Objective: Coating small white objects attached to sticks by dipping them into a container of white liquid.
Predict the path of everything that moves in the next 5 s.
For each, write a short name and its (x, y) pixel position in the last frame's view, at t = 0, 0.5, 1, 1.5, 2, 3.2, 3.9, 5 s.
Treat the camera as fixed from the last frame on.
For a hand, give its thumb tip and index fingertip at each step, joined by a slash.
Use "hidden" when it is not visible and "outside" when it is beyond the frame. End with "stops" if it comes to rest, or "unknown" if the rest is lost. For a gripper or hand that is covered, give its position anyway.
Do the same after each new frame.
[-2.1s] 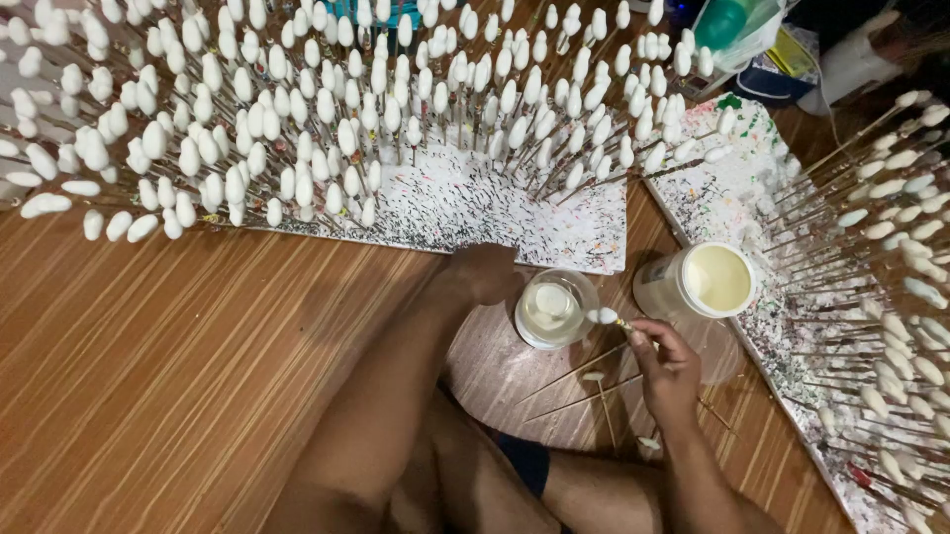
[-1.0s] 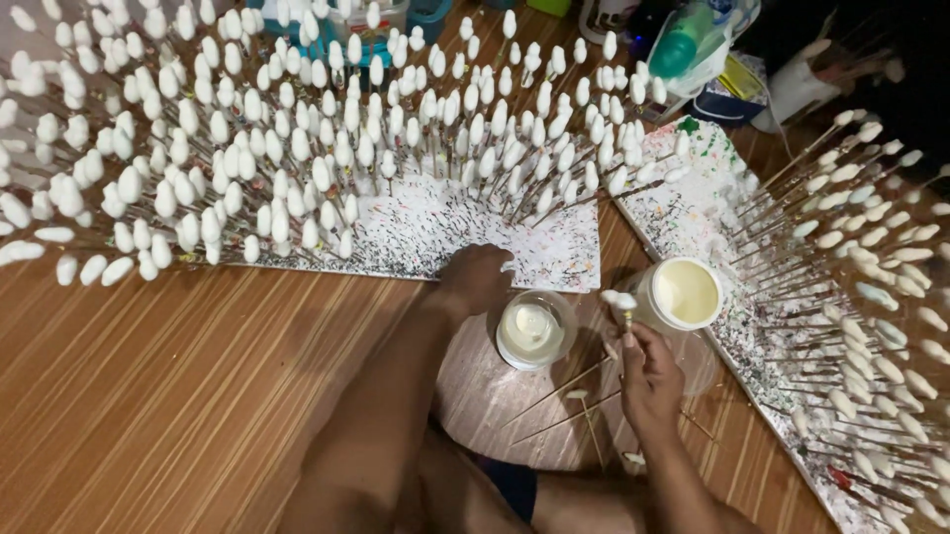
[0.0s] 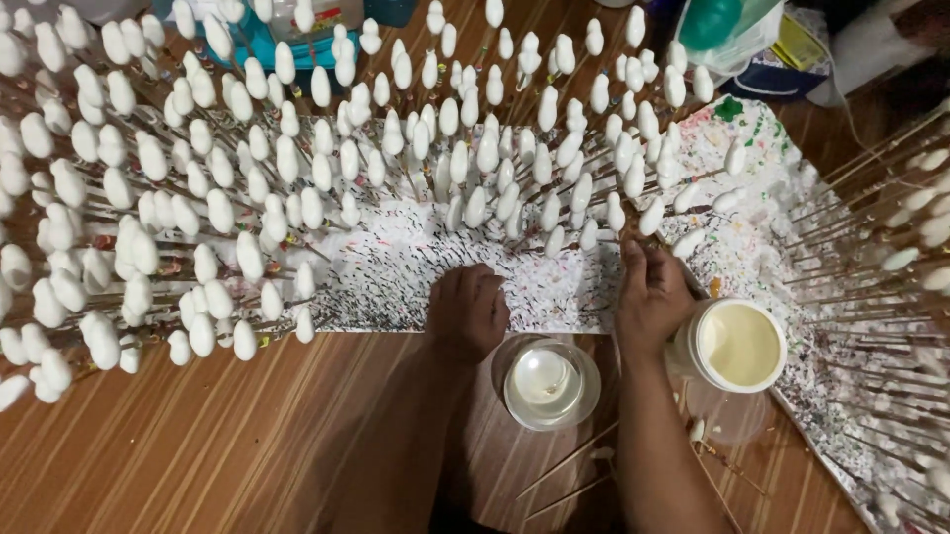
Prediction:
stick with white oval tip: (665, 255) (640, 250) (646, 243) (639, 241) (622, 242) stops
left hand: (501, 291)/(501, 279) (501, 289)/(501, 278) (501, 290)/(503, 276) (503, 290)/(501, 276) (500, 287)/(501, 273) (556, 436)/(565, 399) (587, 445)/(592, 414) (595, 445)/(598, 414)
right hand: (632, 243)/(631, 252) (614, 249)/(619, 251) (620, 248)/(623, 248) (617, 248)/(622, 248) (623, 261)/(635, 244) (705, 467)/(697, 446) (670, 445)/(665, 431) (702, 431)/(713, 427)

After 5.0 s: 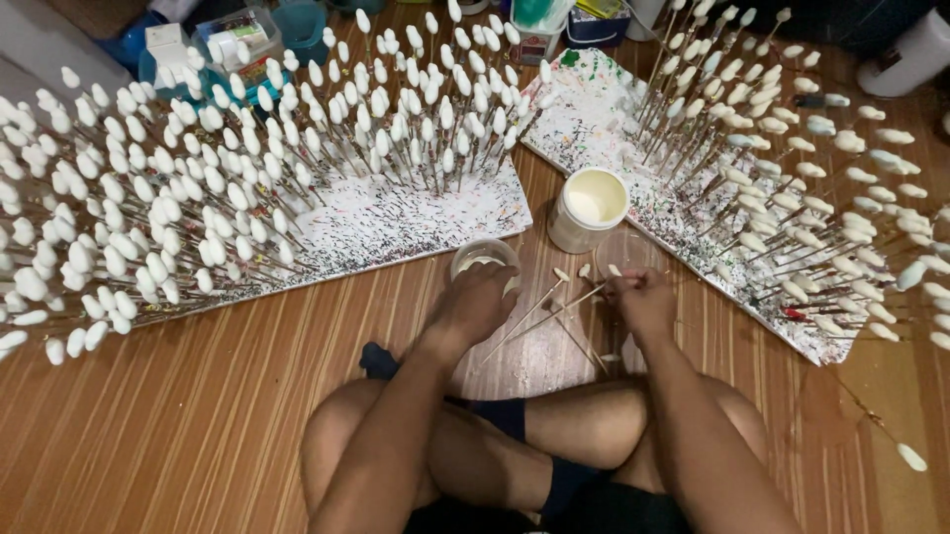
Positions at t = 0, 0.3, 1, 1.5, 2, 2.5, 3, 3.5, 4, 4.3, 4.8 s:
stick with white oval tip: (567, 307) (591, 291) (609, 300) (593, 310) (514, 313) (535, 259) (607, 178) (617, 174) stops
left hand: (513, 293)/(515, 276) (511, 297)/(513, 278) (508, 302)/(509, 283) (523, 302)/(529, 267) (496, 277)/(501, 256) (478, 244)/(482, 248) (524, 242)/(520, 219) (566, 244)/(580, 213) (559, 244)/(579, 214) (561, 244)/(582, 214) (560, 243)/(566, 213)
right hand: (613, 284)/(623, 282) (636, 268)/(652, 265) (628, 280)/(638, 270) (605, 285)/(627, 266) (515, 279)/(537, 235) (569, 273)/(558, 257) (641, 200)/(627, 207) (616, 199)/(611, 213) stops

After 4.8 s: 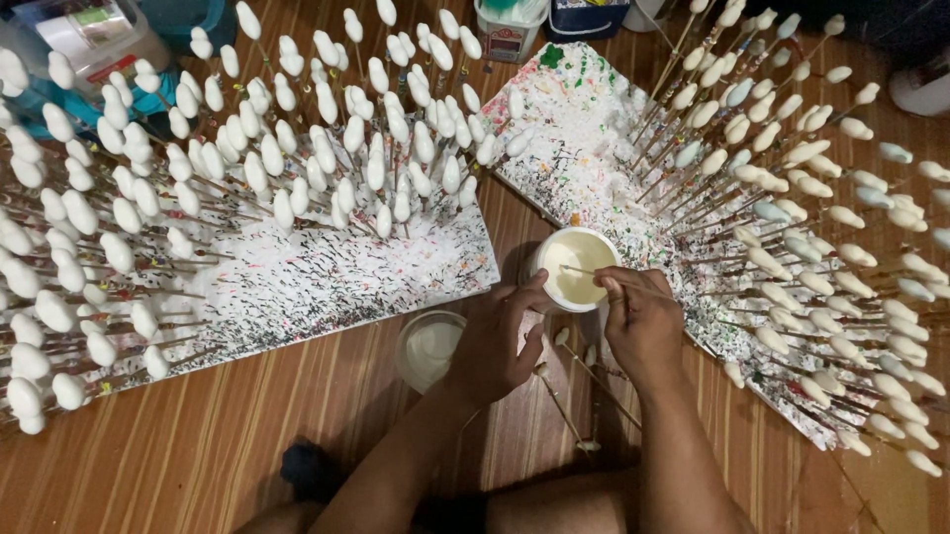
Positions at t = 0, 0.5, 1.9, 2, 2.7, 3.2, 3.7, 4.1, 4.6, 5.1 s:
stick with white oval tip: (612, 280) (631, 296) (614, 297) (608, 297) (610, 294) (618, 283) (641, 300) (636, 300) (597, 302) (571, 345)
left hand: (537, 327)/(546, 295) (552, 313)/(559, 276) (559, 330)/(575, 293) (547, 323)/(560, 288) (546, 319)/(563, 285) (547, 316)/(561, 282) (549, 340)/(555, 294) (469, 411)/(460, 345) (397, 354)/(389, 312) (400, 345)/(387, 313)
right hand: (610, 279)/(600, 292) (643, 299)/(628, 294) (613, 320)/(607, 286) (609, 322)/(597, 292) (616, 320)/(603, 293) (625, 315)/(613, 289) (657, 323)/(651, 301) (652, 318)/(645, 298) (604, 321)/(601, 303) (565, 348)/(566, 332)

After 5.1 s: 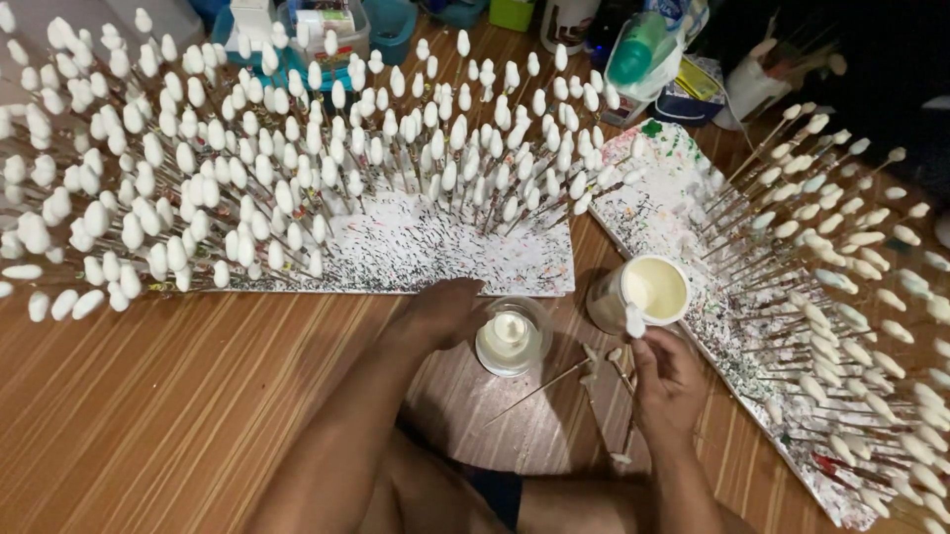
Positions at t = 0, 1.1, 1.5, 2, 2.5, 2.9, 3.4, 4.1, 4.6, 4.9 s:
stick with white oval tip: (643, 344) (580, 348) (574, 354) (571, 354) (585, 363) (583, 361) (587, 349) (594, 350) (588, 346) (582, 348)
left hand: (486, 315)/(476, 289) (480, 321)/(476, 310) (481, 327)/(474, 319) (483, 325)/(474, 318) (480, 321)/(473, 310) (478, 313)/(475, 298) (481, 310)/(481, 290) (477, 301)/(479, 281) (479, 301)/(481, 280) (488, 294)/(487, 278)
right hand: (637, 346)/(641, 332) (569, 360)/(558, 351) (547, 364)/(542, 354) (542, 365)/(540, 356) (577, 372)/(565, 354) (574, 365)/(566, 352) (583, 348)/(576, 334) (585, 348)/(578, 333) (579, 348)/(573, 335) (581, 357)/(570, 340)

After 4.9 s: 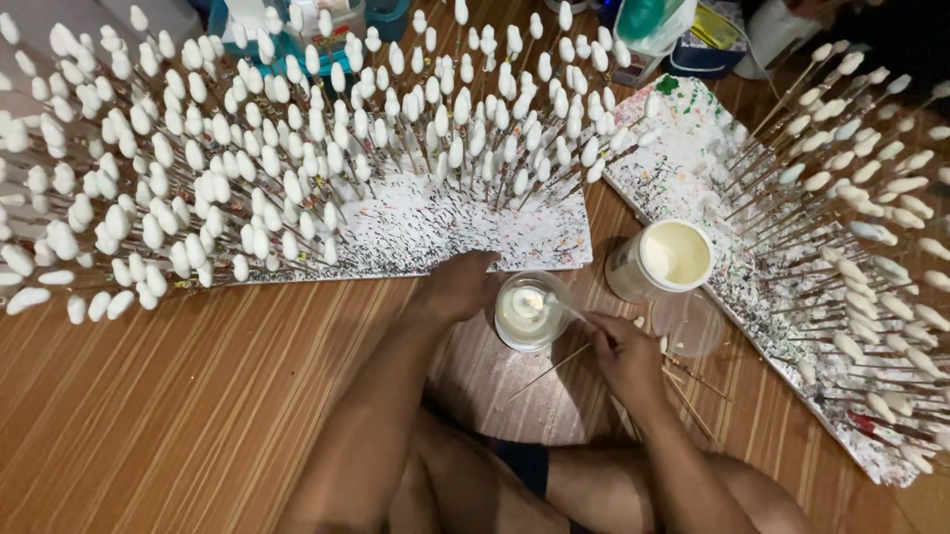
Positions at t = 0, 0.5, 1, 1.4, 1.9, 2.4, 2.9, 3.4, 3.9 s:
stick with white oval tip: (597, 326) (663, 241) (651, 172) (648, 167) (642, 161) (626, 165) (627, 168) hidden hidden
left hand: (498, 277)/(496, 260) (529, 266)/(520, 245) (525, 262)/(509, 248) (525, 260)/(507, 250) (522, 261)/(504, 251) (523, 260)/(504, 249) (523, 260)/(505, 252) (533, 256)/(519, 237) (551, 280)/(548, 249)
right hand: (596, 335)/(585, 318) (639, 257)/(643, 248) (632, 180)/(638, 174) (626, 170)/(630, 170) (620, 170)/(624, 169) (611, 178)/(615, 170) (613, 189)/(632, 172) (672, 304)/(679, 281) (590, 358)/(582, 341)

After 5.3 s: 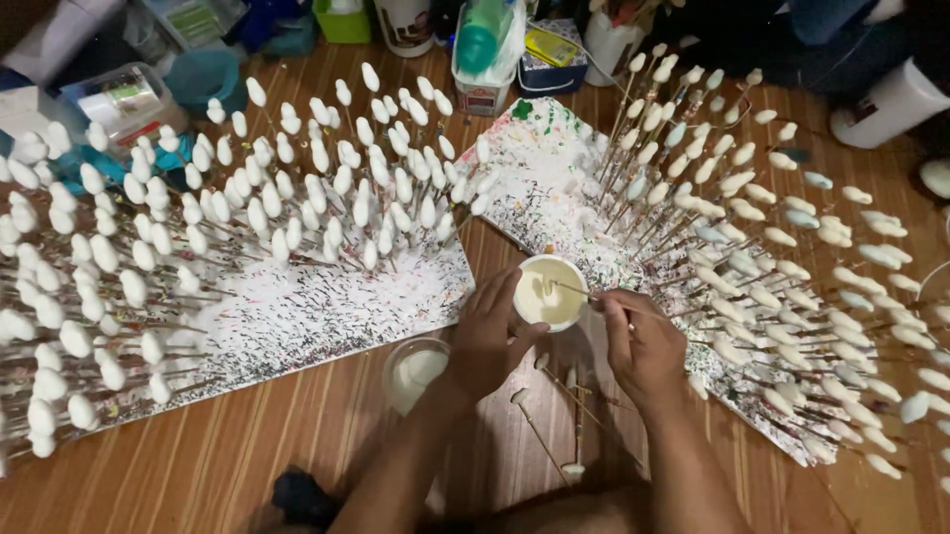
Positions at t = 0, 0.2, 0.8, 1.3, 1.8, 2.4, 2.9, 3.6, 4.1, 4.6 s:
stick with white oval tip: (606, 303) (581, 296) (574, 298) (577, 295) (591, 303) (604, 359) (577, 341) (580, 327) (579, 330) (589, 338)
left hand: (545, 323)/(518, 274) (548, 328)/(518, 277) (548, 329)/(521, 275) (549, 328)/(522, 274) (536, 313)/(514, 270) (567, 361)/(569, 303) (565, 366)/(579, 310) (524, 332)/(533, 300) (524, 337)/(537, 297) (518, 367)/(520, 314)
right hand: (615, 304)/(600, 309) (594, 300)/(584, 310) (590, 297)/(580, 312) (594, 295)/(581, 311) (628, 303)/(606, 307) (625, 375)/(617, 351) (595, 354)/(600, 310) (586, 345)/(574, 312) stops

